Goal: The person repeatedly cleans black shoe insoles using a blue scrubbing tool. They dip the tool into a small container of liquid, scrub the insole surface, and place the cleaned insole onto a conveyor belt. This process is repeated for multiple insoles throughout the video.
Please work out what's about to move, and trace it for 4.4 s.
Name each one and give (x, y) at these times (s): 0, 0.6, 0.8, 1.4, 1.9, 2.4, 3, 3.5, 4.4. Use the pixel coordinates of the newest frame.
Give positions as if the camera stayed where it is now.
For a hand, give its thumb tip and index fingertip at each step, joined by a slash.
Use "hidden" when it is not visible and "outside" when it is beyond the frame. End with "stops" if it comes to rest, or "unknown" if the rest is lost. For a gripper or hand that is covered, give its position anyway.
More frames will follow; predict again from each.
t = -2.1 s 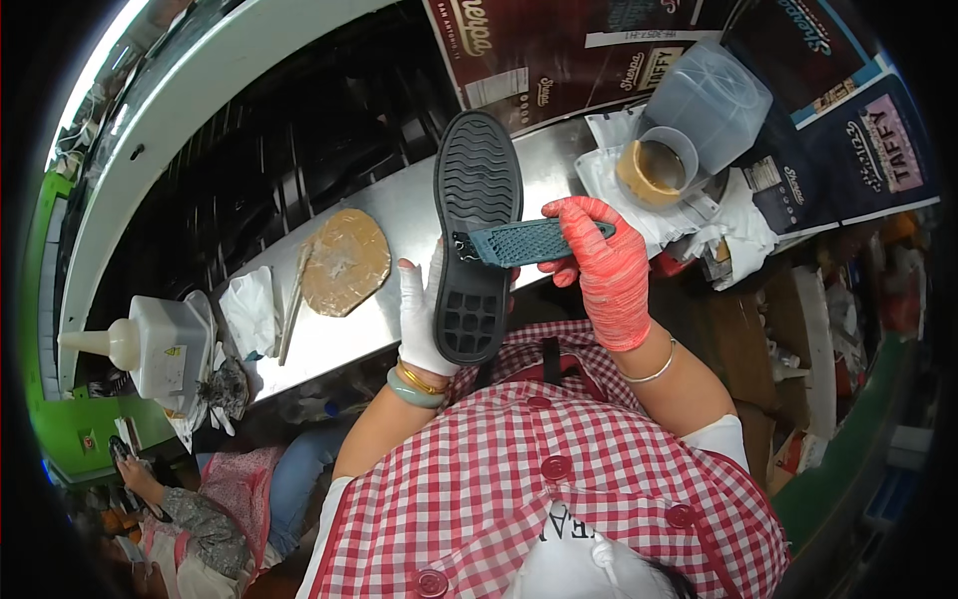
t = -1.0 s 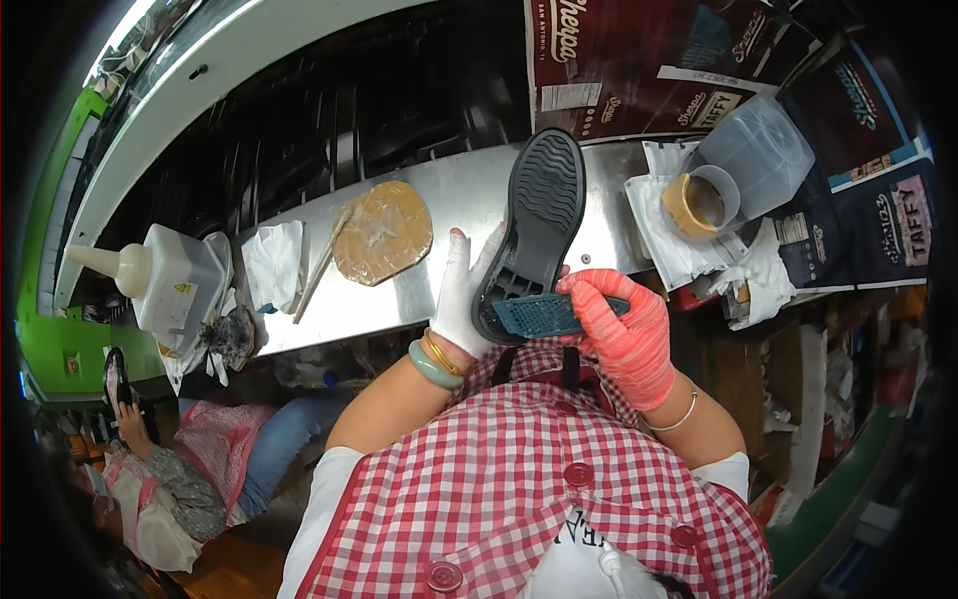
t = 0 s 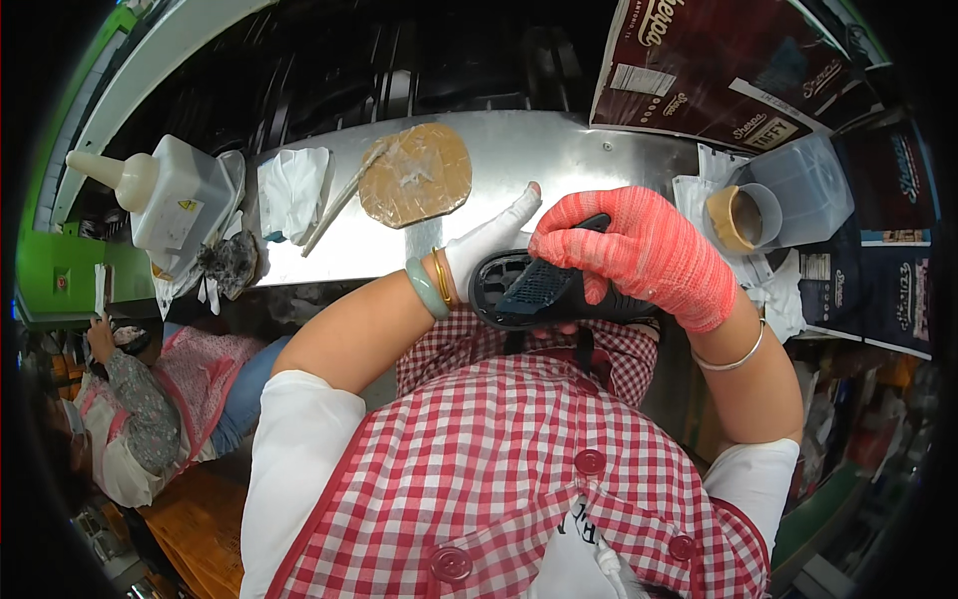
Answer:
blue scrubbing brush: (545, 277) (642, 292) (762, 233) (761, 236) (661, 245) (674, 226) (724, 193) (641, 258) (544, 282)
black shoe sole: (566, 291) (572, 282) (561, 136) (555, 215) (609, 200) (621, 215) (631, 226) (609, 212) (572, 245)
left hand: (528, 184)/(596, 270) (535, 186)/(583, 253) (511, 157)/(536, 119) (496, 231)/(549, 242) (546, 223)/(610, 227) (562, 254)/(613, 251) (567, 287)/(608, 283) (544, 237)/(601, 242) (495, 208)/(554, 233)
right hand: (553, 245)/(549, 250) (682, 276)/(665, 279) (806, 235)/(785, 228) (786, 233)/(776, 230) (707, 245)/(684, 228) (712, 231)/(693, 214) (766, 195)/(741, 185) (683, 246)/(659, 241) (579, 255)/(559, 258)

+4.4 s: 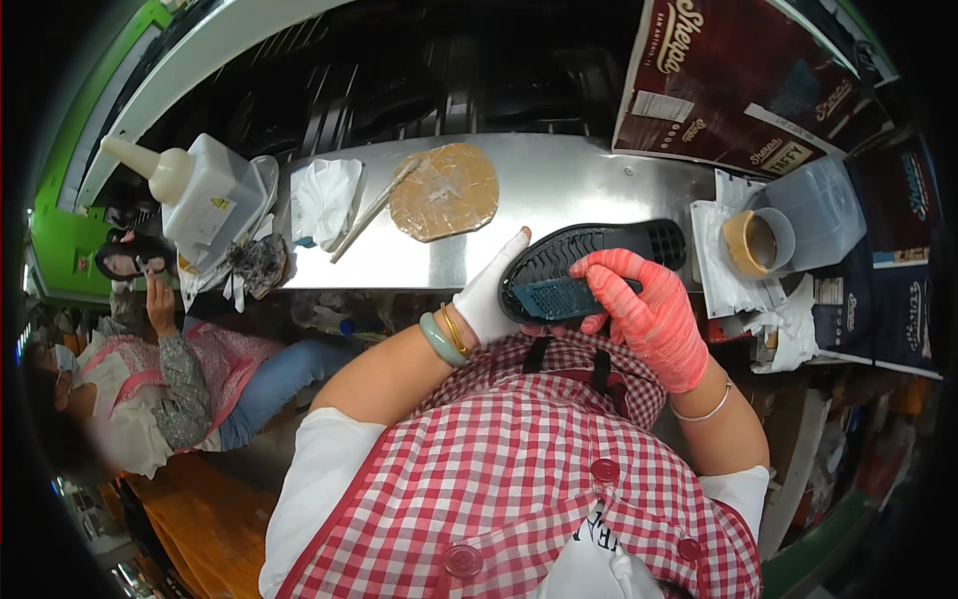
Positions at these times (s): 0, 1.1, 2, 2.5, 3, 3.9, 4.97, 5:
blue scrubbing brush: (563, 298) (557, 222) (632, 258) (659, 250) (592, 287) (643, 195) (580, 199) (603, 206)
black shoe sole: (591, 265) (547, 242) (537, 234) (539, 245) (556, 253) outside stops
black shoe sole: hidden hidden hidden hidden hidden (159, 5) outside outside
left hand: (519, 226)/(574, 253) (507, 162)/(517, 213) (510, 150)/(516, 191) (492, 178)/(525, 212) (491, 196)/(534, 234) outside (197, 3)/(204, 4) outside
right hand: (597, 272)/(578, 276) (574, 198)/(568, 204) (653, 241)/(642, 243) (691, 253)/(678, 243) (614, 337)/(611, 310) (645, 248)/(655, 224) (600, 249)/(607, 224) (603, 250)/(611, 225)

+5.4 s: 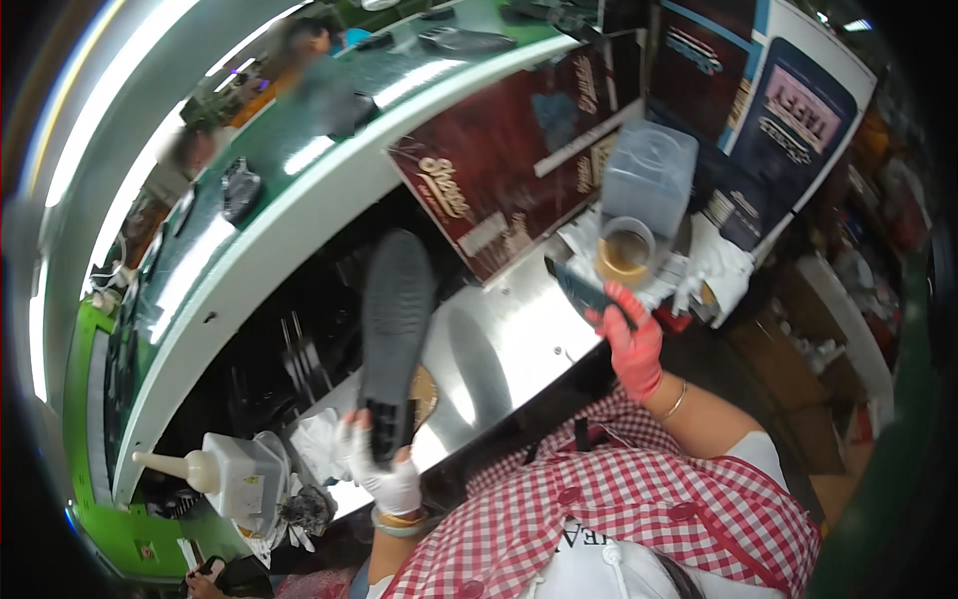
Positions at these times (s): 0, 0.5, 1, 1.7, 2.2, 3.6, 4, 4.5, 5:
blue scrubbing brush: (584, 292) (648, 249) (655, 227) (651, 258) (541, 345) (516, 427) (495, 434) (521, 418) (634, 266)
black shoe sole: (395, 344) (511, 362) (523, 342) (522, 354) (509, 364) (506, 394) (512, 427) (512, 432) (435, 339)
left hand: (405, 441)/(362, 412) (496, 402)/(504, 388) (496, 364)/(512, 337) (479, 372)/(512, 346) (451, 391)/(503, 357) (451, 375)/(519, 359) (464, 366)/(531, 373) (462, 373)/(538, 396) (426, 384)/(419, 337)
right hand: (609, 312)/(606, 289) (661, 233)/(657, 234) (669, 204)/(665, 206) (674, 229)/(666, 237) (558, 313)/(548, 321) (520, 398)/(516, 402) (485, 410)/(492, 416) (518, 396)/(522, 400) (659, 239)/(653, 238)

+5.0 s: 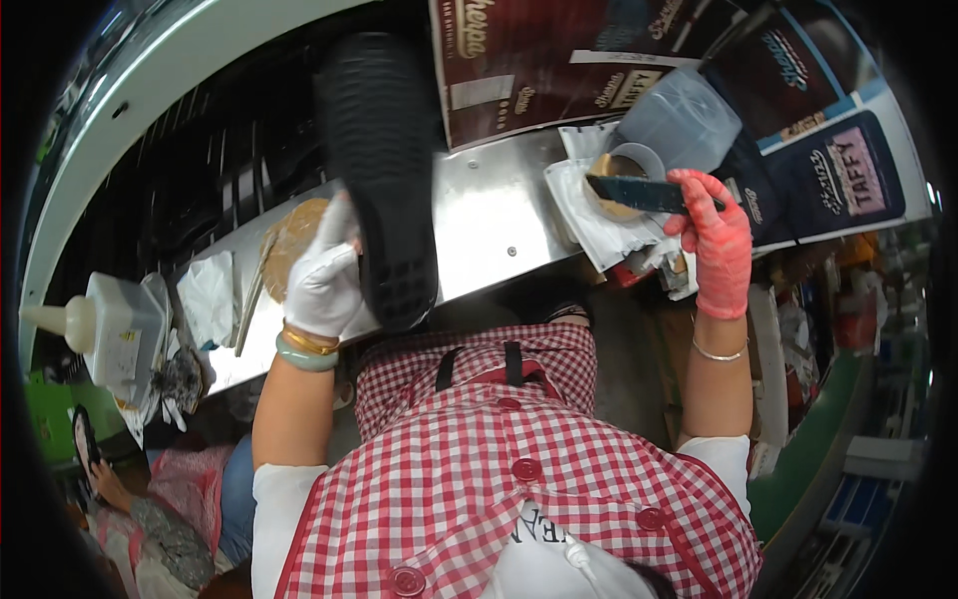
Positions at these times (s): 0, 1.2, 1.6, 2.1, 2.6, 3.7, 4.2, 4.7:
blue scrubbing brush: (647, 193) (501, 252) (514, 230) (543, 185) (495, 269) (396, 326) (357, 304) (390, 288)
black shoe sole: (383, 183) (451, 236) (459, 243) (465, 256) (455, 244) (433, 291) (391, 292) (403, 293)
left hand: (348, 243)/(357, 181) (395, 290)/(460, 258) (410, 317)/(469, 274) (417, 342)/(473, 294) (405, 303)/(461, 268) (351, 280)/(412, 280) (334, 258)/(377, 276) (338, 251)/(368, 278)
right hand: (691, 180)/(677, 176) (547, 232)/(519, 227) (555, 217)/(535, 207) (581, 169)/(557, 170) (533, 243)/(507, 245) (405, 289)/(401, 297) (360, 273)/(362, 276) (395, 256)/(397, 264)

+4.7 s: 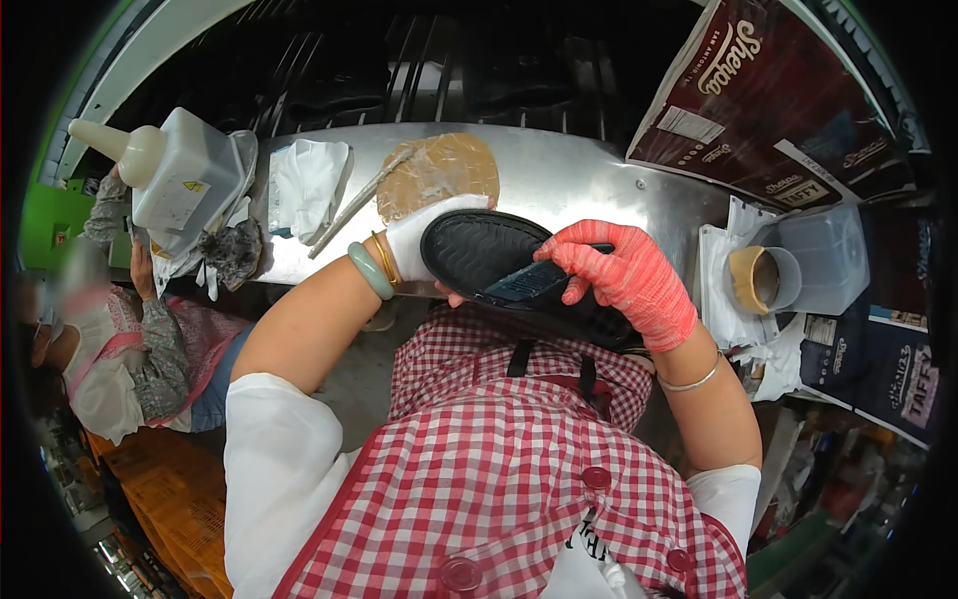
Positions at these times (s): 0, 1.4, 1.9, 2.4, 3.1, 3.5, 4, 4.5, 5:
blue scrubbing brush: (534, 279) (556, 319) (737, 292) (667, 241) (635, 205) (626, 208) (666, 226) (780, 312) (791, 303)
black shoe sole: (524, 276) (531, 277) (517, 224) outside stops
black shoe sole: hidden hidden hidden hidden outside outside hidden (591, 284) (640, 299)
left hand: (477, 202)/(496, 244) (489, 202)/(515, 250) (407, 249)/(491, 231) outside outside/(150, 6) outside (294, 68)/(223, 24) (523, 274)/(556, 271) (576, 268)/(608, 284)
right hand: (559, 252)/(549, 256) (583, 373)/(577, 350) (729, 383)/(756, 353) (662, 306)/(680, 289) (623, 258)/(632, 231) (617, 264)/(622, 237) (653, 273)/(668, 248) (806, 353)/(802, 326) (813, 309)/(804, 299)

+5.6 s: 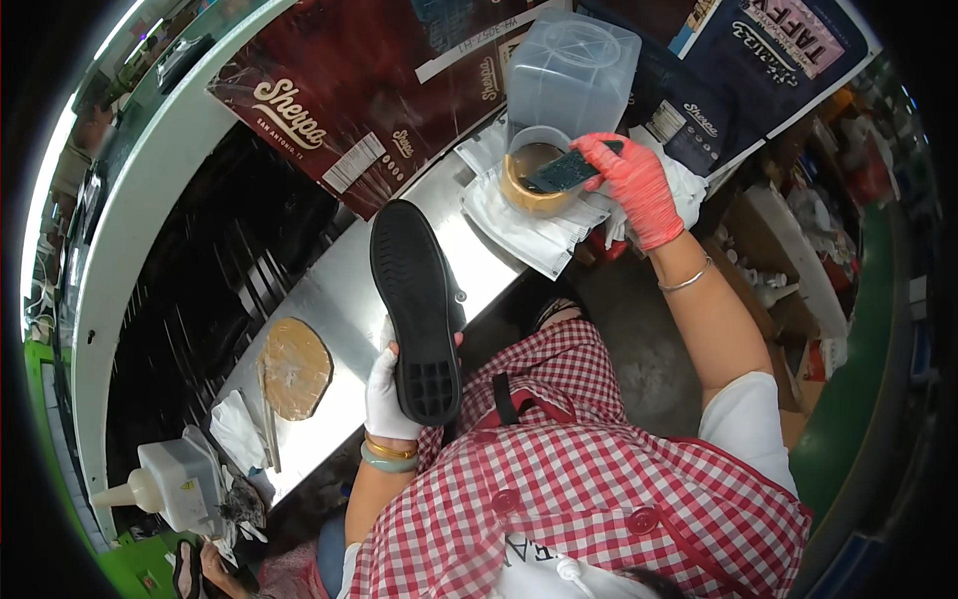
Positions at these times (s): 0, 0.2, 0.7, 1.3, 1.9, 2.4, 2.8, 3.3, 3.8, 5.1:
blue scrubbing brush: (566, 171) (541, 211) (424, 313) (425, 387) (411, 406) (385, 427) (414, 413) (531, 219) (562, 169) (408, 271)
black shoe sole: (416, 311) (408, 318) (388, 333) (366, 331) (393, 363) (413, 413) (417, 420) (305, 326) (388, 340) (372, 329)
left hand: (389, 342)/(411, 307) (359, 344)/(407, 308) (331, 368)/(399, 320) (326, 356)/(376, 305) (337, 335)/(420, 306) (357, 325)/(447, 328) (345, 330)/(454, 350) (292, 346)/(316, 291) (362, 381)/(409, 354) (374, 436)/(436, 349)
right hand: (591, 143)/(579, 149) (582, 172)/(561, 181) (439, 275)/(430, 282) (434, 360)/(426, 361) (399, 372)/(405, 371) (366, 417)/(378, 411) (404, 396)/(414, 391) (584, 165)/(558, 177) (576, 144)/(571, 148) (444, 235)/(421, 232)

